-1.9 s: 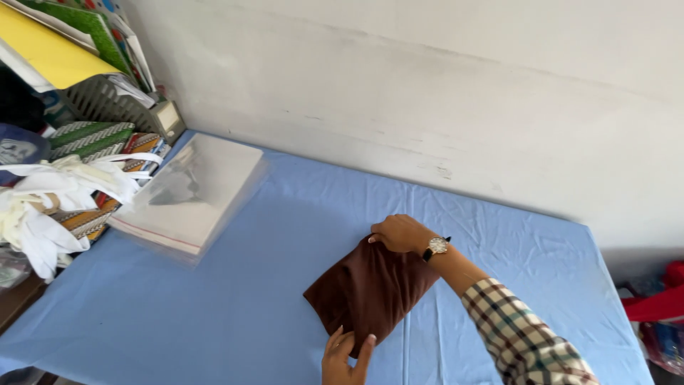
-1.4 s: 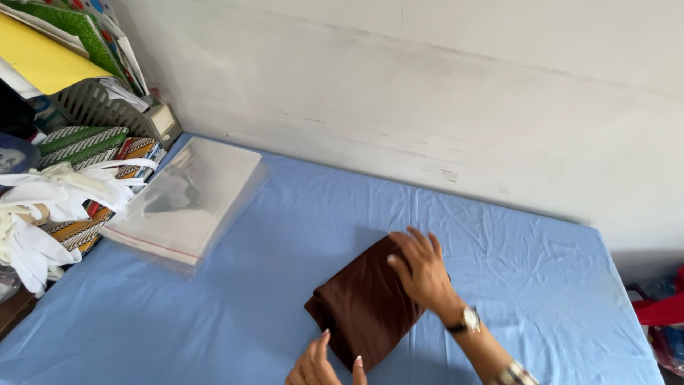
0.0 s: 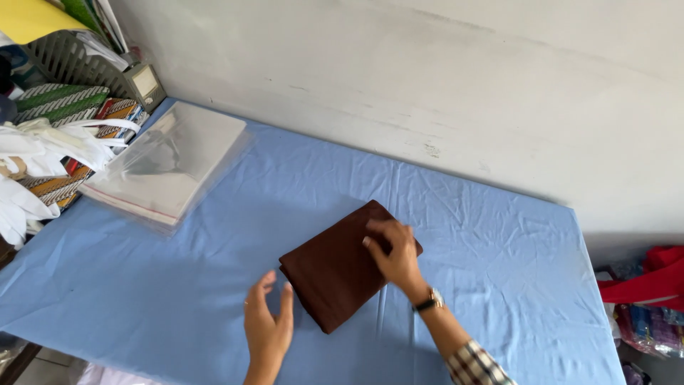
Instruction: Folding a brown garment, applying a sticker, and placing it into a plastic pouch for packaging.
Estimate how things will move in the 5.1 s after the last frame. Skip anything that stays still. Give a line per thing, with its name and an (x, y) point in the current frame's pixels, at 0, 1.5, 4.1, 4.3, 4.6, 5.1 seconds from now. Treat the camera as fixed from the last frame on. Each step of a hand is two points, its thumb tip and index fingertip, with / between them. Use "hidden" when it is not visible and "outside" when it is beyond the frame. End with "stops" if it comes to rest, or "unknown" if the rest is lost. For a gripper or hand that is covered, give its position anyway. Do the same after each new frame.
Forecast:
brown garment with green emblem: (347, 265) (383, 309) (383, 309) (383, 309) (383, 309) (415, 327)
clear plastic pouch: hidden hidden (176, 160) (176, 157) (171, 158) (171, 134)
left hand: (292, 287)/(275, 274) (376, 358)/(387, 339) (167, 184)/(165, 184) (168, 184)/(165, 184) (110, 180)/(115, 182) (162, 192)/(175, 194)
right hand: (364, 243)/(369, 230) (514, 363)/(489, 355) unknown

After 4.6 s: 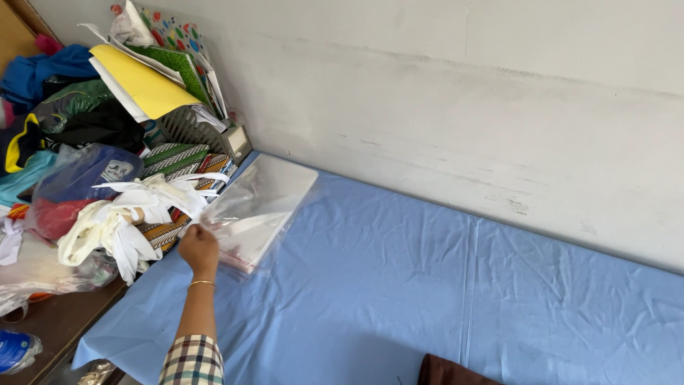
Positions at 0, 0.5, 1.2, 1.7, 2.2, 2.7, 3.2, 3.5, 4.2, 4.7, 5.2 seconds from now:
brown garment with green emblem: (451, 374) outside outside outside outside outside outside outside outside outside outside
clear plastic pouch: (251, 209) (254, 198) (352, 333) (353, 336) (346, 329) stops
left hand: (200, 228)/(204, 230) (242, 255)/(253, 255) outside/(373, 383) outside outside/(361, 374) outside/(367, 382) outside outside outside outside outside

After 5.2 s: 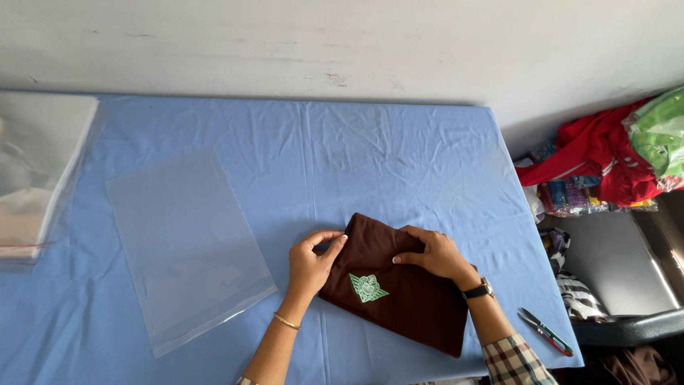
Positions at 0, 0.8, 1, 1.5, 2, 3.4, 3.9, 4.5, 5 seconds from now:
green and red thread snips: (545, 332) (545, 332) (544, 328) (541, 317) (505, 288) (352, 246) (341, 238) (348, 239) (402, 259)
left hand: (346, 237)/(343, 235) (333, 232)/(335, 233) (329, 230)/(335, 231) (335, 231)/(340, 233) (324, 226)/(328, 230) (339, 232)/(343, 232) (338, 232)/(339, 232) (333, 230)/(332, 235) (343, 234)/(344, 230)
right hand: (393, 261)/(395, 236) (500, 286)/(517, 267) (533, 323)/(549, 306) (532, 303)/(542, 309) (500, 281)/(509, 278) (364, 248)/(368, 233) (357, 241)/(371, 245) (362, 243)/(368, 239) (394, 259)/(399, 246)

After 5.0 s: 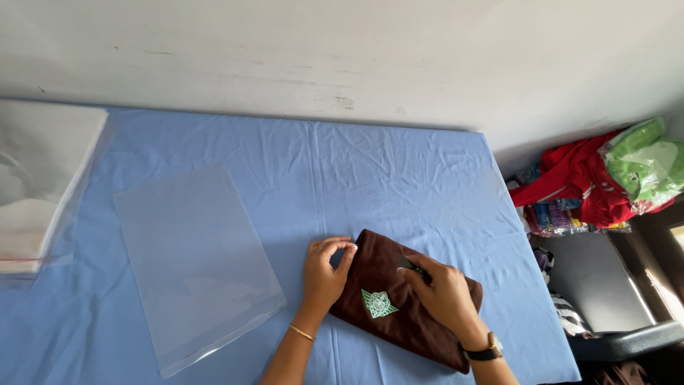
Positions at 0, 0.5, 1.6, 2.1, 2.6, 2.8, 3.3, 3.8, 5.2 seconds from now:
green and red thread snips: (419, 272) (365, 253) (534, 308) (510, 292) (517, 317) stops
left hand: (353, 248)/(353, 245) (348, 244)/(348, 246) (341, 240)/(340, 242) unknown
right hand: (403, 273)/(407, 261) (364, 257)/(376, 257) (530, 306)/(533, 299) (495, 278)/(500, 270) (374, 261)/(369, 241) (270, 296)/(267, 284) (297, 312)/(300, 325) outside (391, 287)/(402, 255)

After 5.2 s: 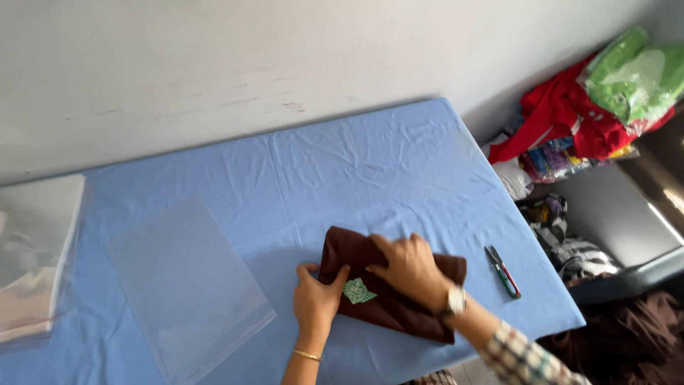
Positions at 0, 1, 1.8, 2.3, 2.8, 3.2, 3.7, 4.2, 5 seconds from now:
brown garment with green emblem: (393, 284) (413, 270) hidden hidden (387, 343) (346, 353) (350, 342) (360, 319) (373, 311)
clear plastic pouch: (189, 289) (192, 302) (223, 283) (232, 279) (241, 283) (251, 284) (244, 298) (259, 278) (289, 266)
left hand: (348, 267)/(319, 273) (232, 366)/(220, 350) (270, 326)/(273, 317) (296, 315)/(284, 315) (293, 323)/(300, 312) (289, 315)/(302, 316) (299, 332)/(299, 292) (362, 344)/(351, 311) (328, 306)/(355, 278)
right hand: (370, 270)/(374, 237) (416, 269)/(410, 267) unknown

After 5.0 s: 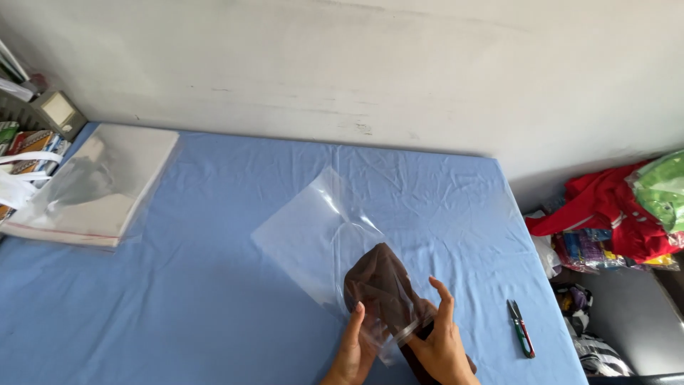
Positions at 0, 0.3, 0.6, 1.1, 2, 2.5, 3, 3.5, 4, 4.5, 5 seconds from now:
brown garment with green emblem: (402, 315) (409, 317) (403, 312) (398, 319) (396, 318) (399, 318) (403, 317) (416, 292) (394, 280) (388, 277) (367, 258)
clear plastic pouch: (333, 257) (348, 264) (344, 262) (346, 270) (341, 272) (346, 271) (345, 273) (392, 222) (363, 227) (359, 226) (351, 225)
left hand: (359, 301)/(385, 288) (349, 300)/(362, 294) (359, 299)/(370, 298) (334, 307)/(337, 308) (336, 317)/(335, 314) (342, 315)/(339, 314) (371, 316)/(364, 311) (446, 291)/(437, 273) (398, 306)/(402, 283) (369, 335)/(364, 303) (372, 335)/(352, 303)
right hand: (399, 327)/(429, 280) (404, 333)/(430, 277) (398, 331)/(428, 271) (433, 319)/(433, 328) (360, 317)/(357, 278) (379, 337)/(377, 295) (399, 352)/(390, 320) (444, 305)/(430, 288) (447, 275)/(436, 285) (427, 296)/(424, 291) (393, 287)/(388, 274)

